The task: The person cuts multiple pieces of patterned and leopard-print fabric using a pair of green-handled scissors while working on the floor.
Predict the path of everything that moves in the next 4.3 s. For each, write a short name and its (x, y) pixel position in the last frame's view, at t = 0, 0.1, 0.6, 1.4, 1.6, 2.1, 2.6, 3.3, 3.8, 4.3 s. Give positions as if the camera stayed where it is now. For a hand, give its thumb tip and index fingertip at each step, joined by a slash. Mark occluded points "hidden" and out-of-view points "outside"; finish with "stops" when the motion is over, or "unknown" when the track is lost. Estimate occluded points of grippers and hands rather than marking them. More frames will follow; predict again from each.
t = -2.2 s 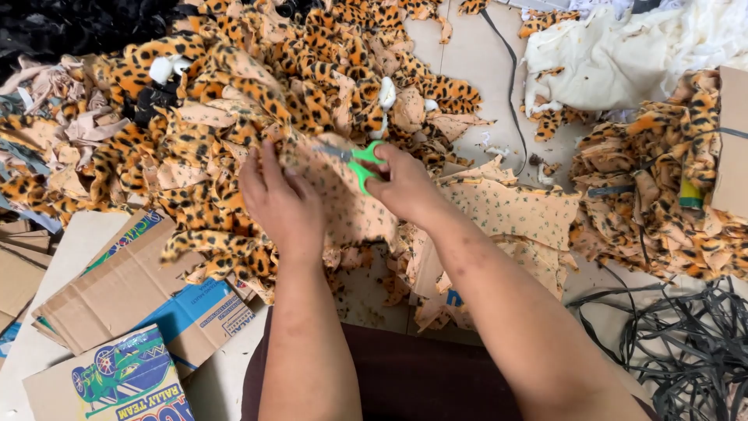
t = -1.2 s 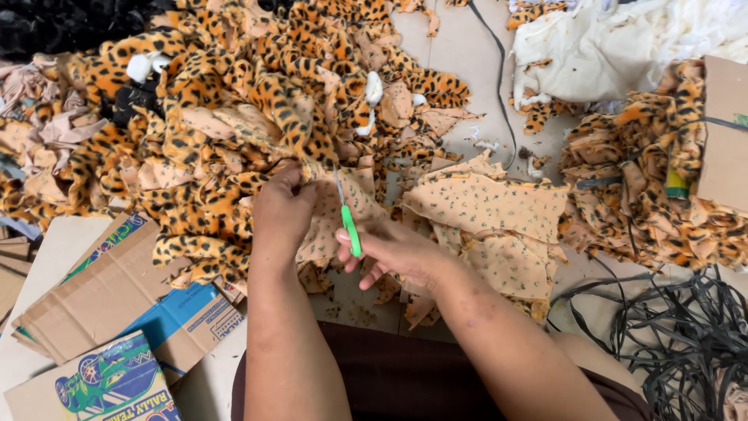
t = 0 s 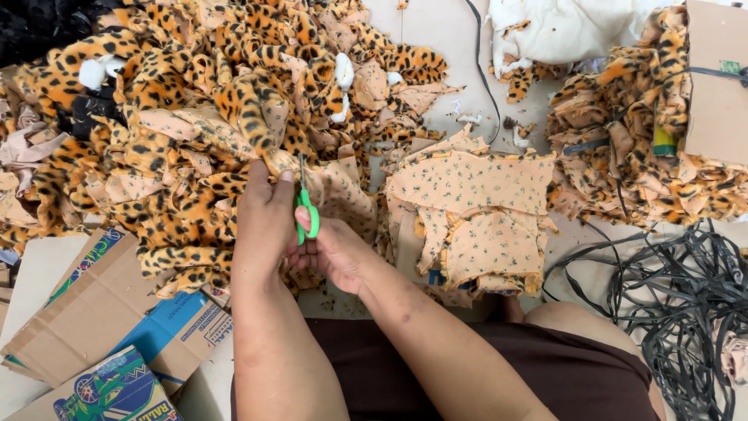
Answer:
green-handled scissors: (305, 205) (300, 208) (303, 212) (298, 189) (317, 169) (288, 141) (298, 33) (320, 263) (334, 196) (316, 182)
large leopard fabric with floral backing: (339, 205) (337, 202) (337, 205) (311, 234) (313, 228) (240, 213) (179, 230) stops
leopard fabric strip with floral backing: (240, 117) (235, 114) (238, 118) (226, 123) (182, 135) (182, 135) (136, 152) (168, 137) (177, 134) (186, 139)
peach floral and leopard fabric piece: hidden hidden hidden hidden hidden (246, 122) (237, 99) (293, 230) (289, 190) (294, 182)
left hand: (290, 176)/(282, 175) (285, 178)/(274, 175) (288, 175)/(261, 161) (228, 162)/(258, 169) (257, 168)/(261, 175) (133, 214)/(92, 194) (240, 196)/(231, 175) (261, 157)/(279, 169) (271, 169)/(280, 177) (290, 188)/(299, 188)
right hand: (299, 210)/(288, 243) (293, 220)/(288, 250) (291, 217)/(280, 246) (291, 216)/(298, 220) (312, 199)/(317, 202) (264, 162)/(272, 156) (292, 35)/(260, 72) (330, 293)/(335, 297) (311, 227)/(303, 217) (325, 213)/(327, 203)

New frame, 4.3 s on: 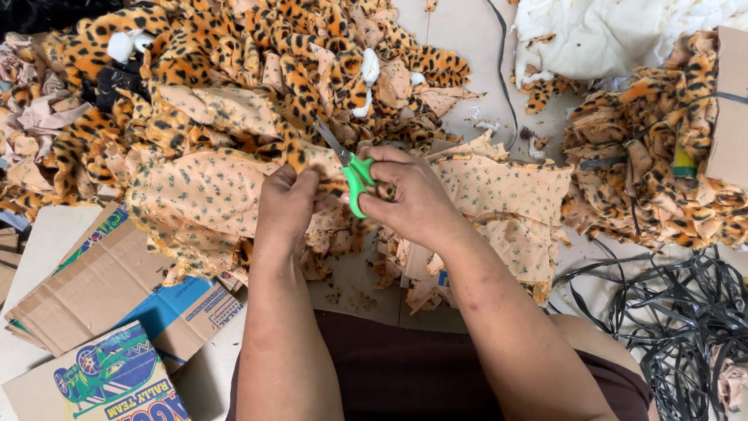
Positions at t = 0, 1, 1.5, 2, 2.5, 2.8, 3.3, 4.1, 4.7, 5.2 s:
green-handled scissors: (349, 167) (355, 211) (351, 202) (356, 200) (354, 206) (357, 196) (360, 204) (361, 199) (360, 199) (420, 167)
leopard fabric strip with floral backing: (228, 113) (229, 118) (232, 117) (239, 118) (233, 119) (233, 120) (233, 122) (225, 132) (224, 128) (208, 116)
peach floral and leopard fabric piece: (325, 166) (361, 145) (366, 150) (374, 158) (370, 160) (375, 159) (376, 160) (381, 177) (363, 172) (340, 165)
left hand: (320, 173)/(326, 174) (331, 154)/(331, 168) (337, 154)/(342, 176) (348, 162)/(352, 186) (343, 147)/(345, 195) (349, 152)/(348, 200) (342, 164)/(346, 202) (345, 181)/(336, 219) (332, 191)/(326, 219) (283, 154)/(291, 146)
right hand: (356, 198)/(358, 189) (357, 219)/(341, 251) (342, 219)/(336, 245) (345, 211)/(331, 233) (341, 218)/(331, 238) (346, 208)/(341, 231) (349, 215)/(341, 239) (356, 204)/(337, 229) (357, 207)/(329, 238) (428, 176)/(374, 196)

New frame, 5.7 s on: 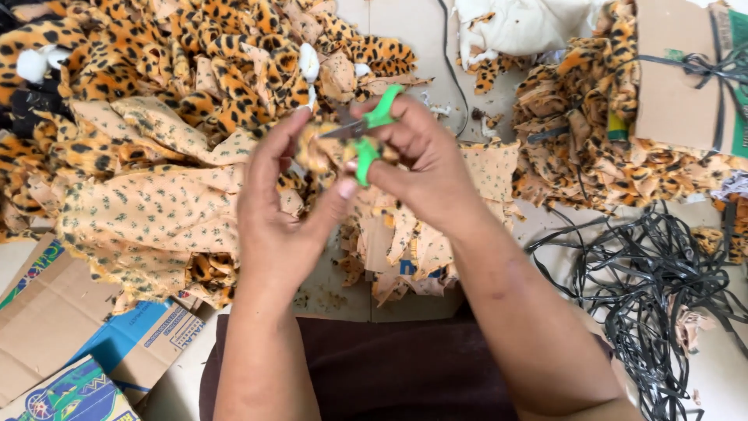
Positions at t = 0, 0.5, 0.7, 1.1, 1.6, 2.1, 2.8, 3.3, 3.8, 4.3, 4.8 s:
green-handled scissors: (365, 131) (569, 73) (572, 109) (504, 118) (560, 176) (469, 171) (415, 160) (309, 75) (421, 82) (360, 239) (332, 256)
large leopard fabric with floral backing: (152, 222) (152, 222) (152, 222) (152, 222) (152, 222) (152, 222) (159, 217) (221, 220) (177, 229) (183, 226) (202, 226)
peach floral and leopard fabric piece: (327, 152) (594, 164) (578, 183) (527, 203) (548, 212) (512, 216) stops
peach floral and leopard fabric piece: hidden hidden hidden hidden hidden hidden hidden hidden (339, 133) (272, 186) (309, 188)
left hand: (350, 186)/(301, 116) (491, 237)/(457, 167) (499, 228)/(483, 227) (486, 225)/(469, 233) (490, 206)/(484, 177) (466, 214)/(449, 180) (259, 170)/(263, 121) (262, 116)/(257, 98) (236, 172)/(296, 198) (263, 183)/(264, 199) (294, 186)/(308, 222)
right hand: (357, 166)/(355, 120) (538, 118)/(550, 86) (542, 137)/(550, 109) (501, 143)/(505, 121) (547, 177)/(548, 175) (452, 178)/(460, 155) (395, 174)/(393, 145) (276, 111)/(265, 90) (386, 121)/(373, 110) (354, 272)/(353, 260) (344, 261)/(318, 304)

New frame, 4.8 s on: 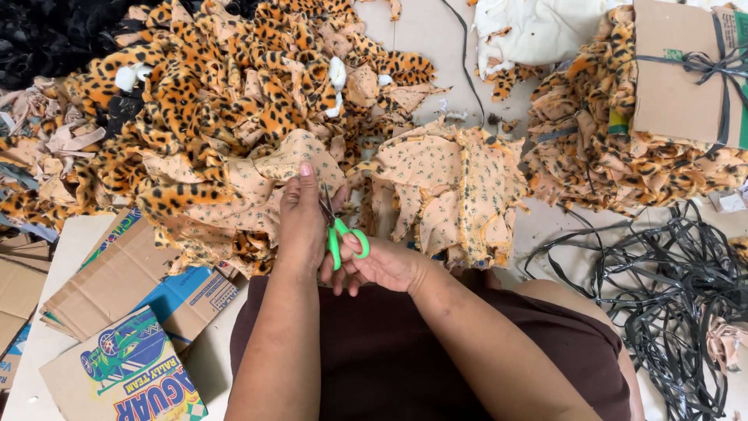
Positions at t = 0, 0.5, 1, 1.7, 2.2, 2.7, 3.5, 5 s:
green-handled scissors: (338, 229) (337, 221) (335, 225) (344, 218) (338, 217) (333, 213) (321, 211) (542, 170)
large leopard fabric with floral backing: (234, 199) (233, 203) (232, 204) (234, 209) (232, 210) (231, 214) (227, 214) (224, 219)
peach floral and leopard fabric piece: (316, 164) (329, 173) (334, 178) (335, 182) (329, 183) (317, 183) (300, 188) (492, 137)
left hand: (303, 160)/(315, 193) (317, 180)/(325, 213) (317, 185)/(326, 219) (326, 196)/(331, 232) (323, 197)/(334, 240) (308, 200)/(317, 242) (282, 202)/(293, 232) (452, 113)/(433, 109)
right hand: (346, 232)/(324, 272) (333, 231)/(323, 256) (325, 240)/(320, 261) (334, 225)/(324, 245) (330, 228)/(329, 254) (328, 220)/(320, 252) (314, 213)/(306, 251) (526, 161)/(534, 149)

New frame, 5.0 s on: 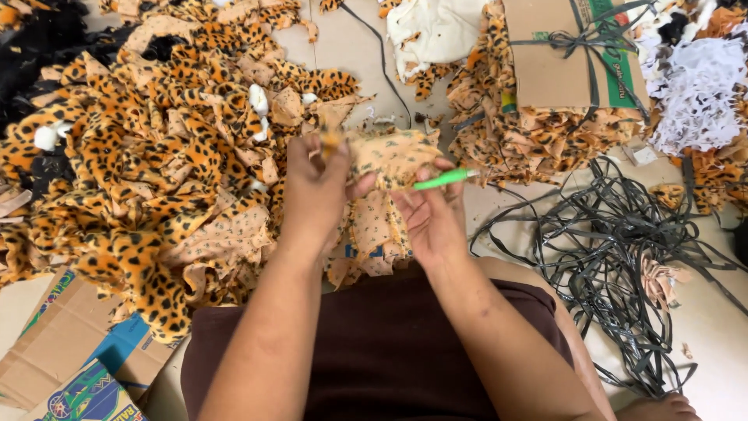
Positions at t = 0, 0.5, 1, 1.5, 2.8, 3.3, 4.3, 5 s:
green-handled scissors: (446, 179) (326, 139) (294, 141) (296, 155) (391, 200) (398, 191) (358, 197) (252, 256)
peach floral and leopard fabric piece: (392, 158) (323, 193) (302, 225) (313, 215) (329, 213) stops
small peach floral fabric scrap: (228, 234) (228, 234) (228, 234) (228, 234) (228, 234) (228, 234) (203, 253) (193, 225)
left hand: (337, 146)/(327, 142) (305, 266)/(299, 260) (250, 275)/(239, 256) (292, 265)/(296, 254) (369, 202)/(366, 173) (363, 162)/(362, 142) (219, 228)/(212, 212) (194, 217)/(191, 230)
right hand: (430, 173)/(437, 160) (338, 161)/(334, 139) (291, 180)/(277, 156) (319, 173)/(309, 150) (374, 215)/(385, 188) (389, 208)/(400, 181) (356, 216)/(360, 191) (246, 284)/(250, 268)

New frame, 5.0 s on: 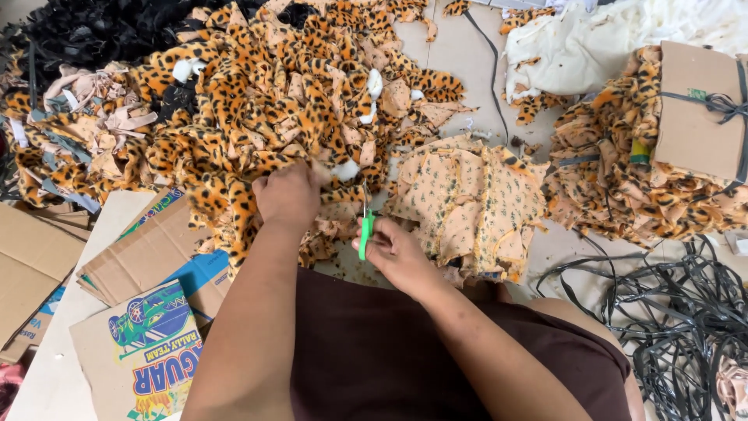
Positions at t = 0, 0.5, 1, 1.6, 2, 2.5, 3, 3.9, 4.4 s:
green-handled scissors: (366, 225) (360, 244) (323, 239) (326, 234) (334, 229) (330, 230) (350, 211) (523, 139) (521, 161)
small peach floral fabric scrap: (310, 181) (314, 194) (292, 181) (292, 179) (294, 186) (291, 192) (289, 195) (467, 165) (469, 164)
left hand: (314, 175)/(305, 186) (308, 190)/(316, 192) (299, 187)/(301, 196) (308, 194)/(310, 210) (322, 195)/(331, 228) (314, 195)/(323, 233) (317, 204)/(313, 241) (440, 154)/(430, 166) (467, 180)/(475, 160)
right hand: (357, 248)/(359, 235) (350, 260)/(366, 277) (335, 238)/(317, 280) (315, 247)/(309, 254) (323, 239)/(317, 244) (320, 242)/(315, 251) (349, 215)/(327, 234) (516, 162)/(525, 135) (500, 164)/(503, 150)

